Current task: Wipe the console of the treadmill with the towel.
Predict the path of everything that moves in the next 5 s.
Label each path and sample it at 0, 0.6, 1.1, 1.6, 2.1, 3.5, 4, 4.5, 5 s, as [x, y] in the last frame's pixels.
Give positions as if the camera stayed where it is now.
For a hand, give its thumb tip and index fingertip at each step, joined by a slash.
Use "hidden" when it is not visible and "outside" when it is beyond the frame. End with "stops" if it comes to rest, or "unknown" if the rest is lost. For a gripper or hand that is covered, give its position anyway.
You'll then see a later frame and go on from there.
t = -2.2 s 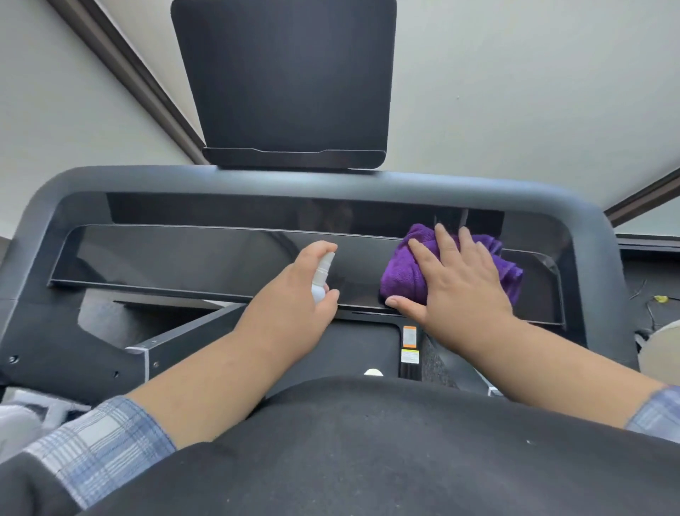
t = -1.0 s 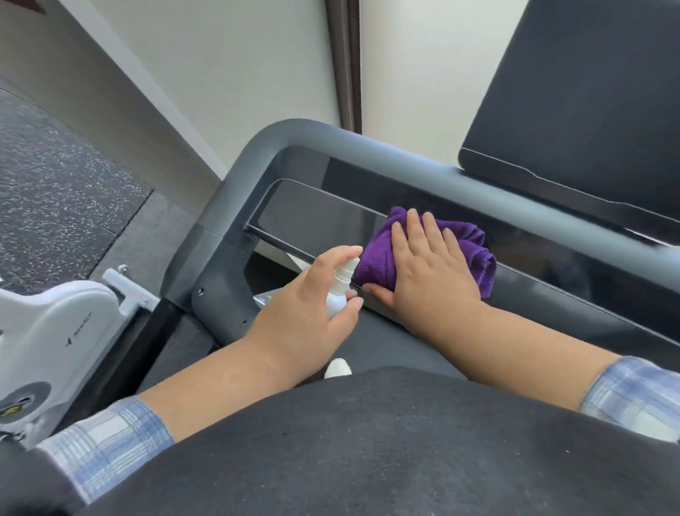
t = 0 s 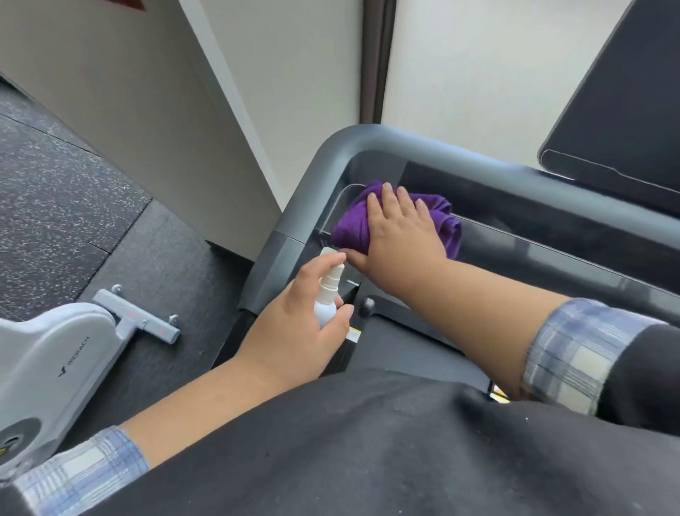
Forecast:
purple towel: [396, 221] [425, 247] [408, 227] [623, 298] outside outside outside outside outside
small white spray bottle: [326, 300] [350, 293] [382, 285] [602, 348] outside outside outside outside [657, 394]
left hand: [344, 308]/[345, 260] [372, 306]/[374, 255] [398, 299]/[412, 252] [602, 373]/[666, 330] outside outside outside outside [657, 412]/outside
right hand: [340, 247]/[376, 192] [368, 277]/[385, 225] [368, 255]/[370, 208] [575, 306]/[578, 257] outside outside outside outside [636, 336]/[653, 288]

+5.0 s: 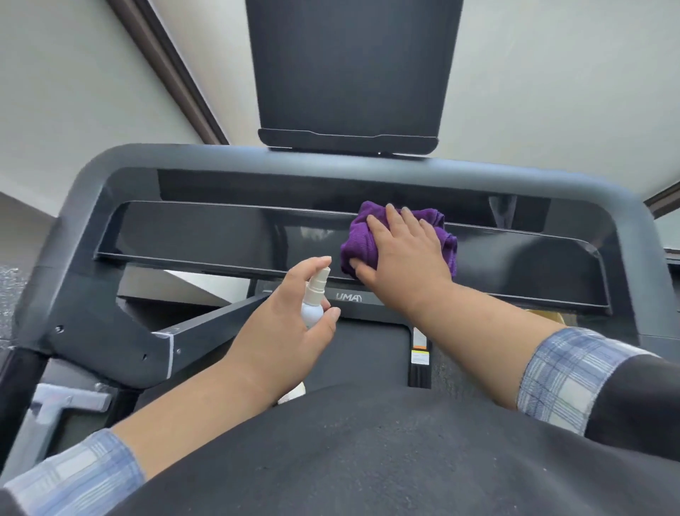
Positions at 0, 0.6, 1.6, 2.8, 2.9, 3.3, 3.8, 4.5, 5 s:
purple towel: [398, 239] [233, 232] [245, 293] [583, 322] [596, 286] [526, 261] [418, 244] [291, 231] [221, 218]
small white spray bottle: [313, 301] [99, 244] [222, 230] [481, 250] [467, 253] [375, 301] [306, 318] [214, 295] [131, 284]
left hand: [333, 315]/[333, 266] [127, 250]/[102, 206] [223, 238]/[226, 202] [480, 262]/[492, 227] [470, 265]/[481, 225] [389, 310]/[392, 268] [323, 322]/[316, 281] [233, 302]/[223, 260] [154, 289]/[134, 250]
right hand: [350, 260]/[373, 217] [195, 270]/[204, 228] [231, 314]/[234, 273] [556, 324]/[576, 284] [569, 288]/[588, 251] [472, 280]/[491, 236] [397, 276]/[410, 235] [271, 263]/[286, 222] [189, 250]/[201, 207]

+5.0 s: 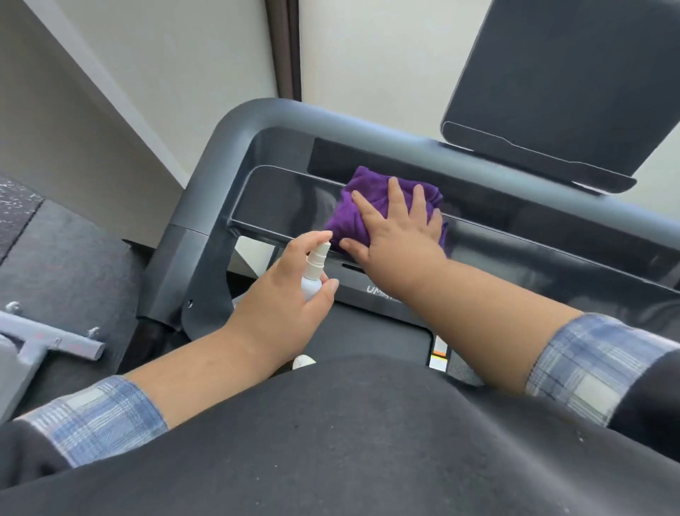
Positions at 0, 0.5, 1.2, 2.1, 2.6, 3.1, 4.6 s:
purple towel: [385, 211] [378, 222] [331, 215] [283, 200] [350, 213] [520, 277] outside
small white spray bottle: [313, 275] [274, 273] [236, 268] [232, 292] [321, 261] [437, 292] outside
left hand: [332, 284]/[330, 238] [297, 282]/[290, 230] [260, 274]/[244, 224] [255, 298]/[241, 247] [338, 274]/[344, 223] [447, 306]/[478, 260] outside
right hand: [342, 239]/[358, 192] [339, 256]/[359, 204] [306, 255]/[321, 201] [248, 238]/[271, 192] [315, 249]/[309, 191] [466, 297]/[493, 248] [643, 331]/[649, 296]

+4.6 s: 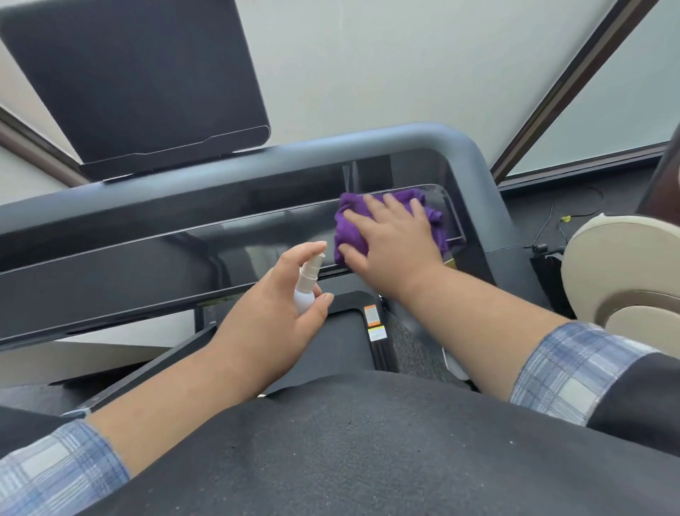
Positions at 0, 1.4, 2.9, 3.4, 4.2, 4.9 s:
purple towel: [388, 227] [236, 244] [9, 319] [89, 305] outside outside
small white spray bottle: [306, 288] [148, 351] outside outside outside outside
left hand: [329, 301]/[329, 250] [179, 350]/[150, 304] outside outside outside outside
right hand: [342, 246]/[349, 210] [183, 297]/[201, 224] [11, 373]/outside [104, 352]/[59, 328] outside outside

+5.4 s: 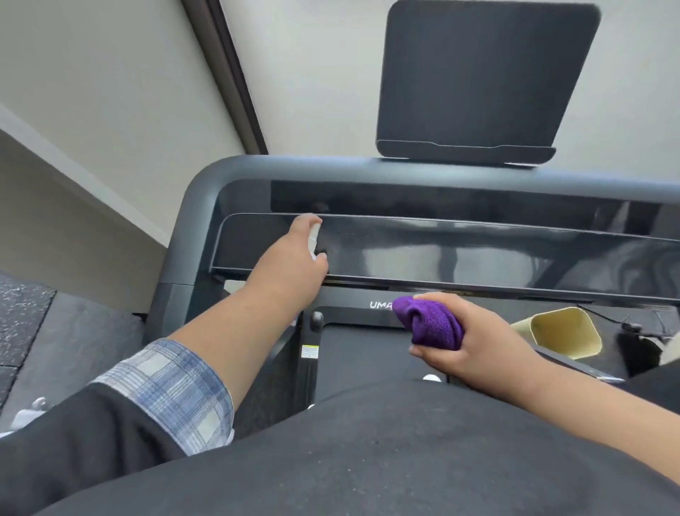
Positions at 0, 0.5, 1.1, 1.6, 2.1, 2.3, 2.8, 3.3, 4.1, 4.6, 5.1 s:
purple towel: [428, 322] [545, 290] [476, 251] [416, 246] [270, 235] [305, 239] [265, 237] [336, 237] [504, 247] [402, 242] [292, 253]
small white spray bottle: [313, 243] [442, 250] [382, 307] [325, 318] [249, 328] [246, 311] [199, 335] [286, 283] [398, 237] [333, 270] [175, 323]
left hand: [317, 251]/[315, 220] [442, 259]/[443, 233] [395, 309]/[385, 271] [342, 321]/[328, 280] [268, 325]/[245, 291] [267, 312]/[246, 274] [224, 337]/[204, 299] [307, 287]/[297, 246] [411, 249]/[414, 206] [348, 270]/[331, 230] [196, 315]/[150, 294]
right hand: [411, 356]/[409, 304] [518, 319]/[525, 270] [425, 287]/[433, 232] [384, 296]/[384, 232] [234, 282]/[232, 217] [278, 289]/[274, 228] [225, 282]/[236, 216] [301, 284]/[301, 224] [450, 281]/[464, 232] [391, 293]/[364, 249] [301, 280]/[268, 247]

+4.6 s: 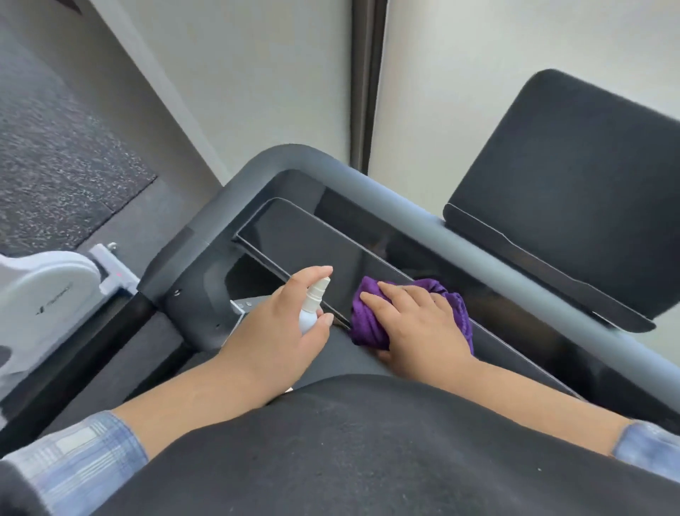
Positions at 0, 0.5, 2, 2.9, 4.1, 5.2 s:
purple towel: [410, 313] [290, 268] [171, 252] [254, 167] [179, 250] [167, 264]
small white spray bottle: [310, 309] [154, 276] [82, 306] [119, 287] [79, 287] [66, 293]
left hand: [327, 315]/[329, 270] [175, 278]/[147, 242] [107, 300]/[73, 269] [139, 285]/[114, 251] [103, 291]/[81, 251] [92, 298]/[74, 255]
right hand: [368, 355]/[369, 298] [283, 296]/[273, 250] [129, 309]/[133, 273] [214, 198]/[224, 172] [134, 293]/[146, 257] [138, 299]/[141, 264]

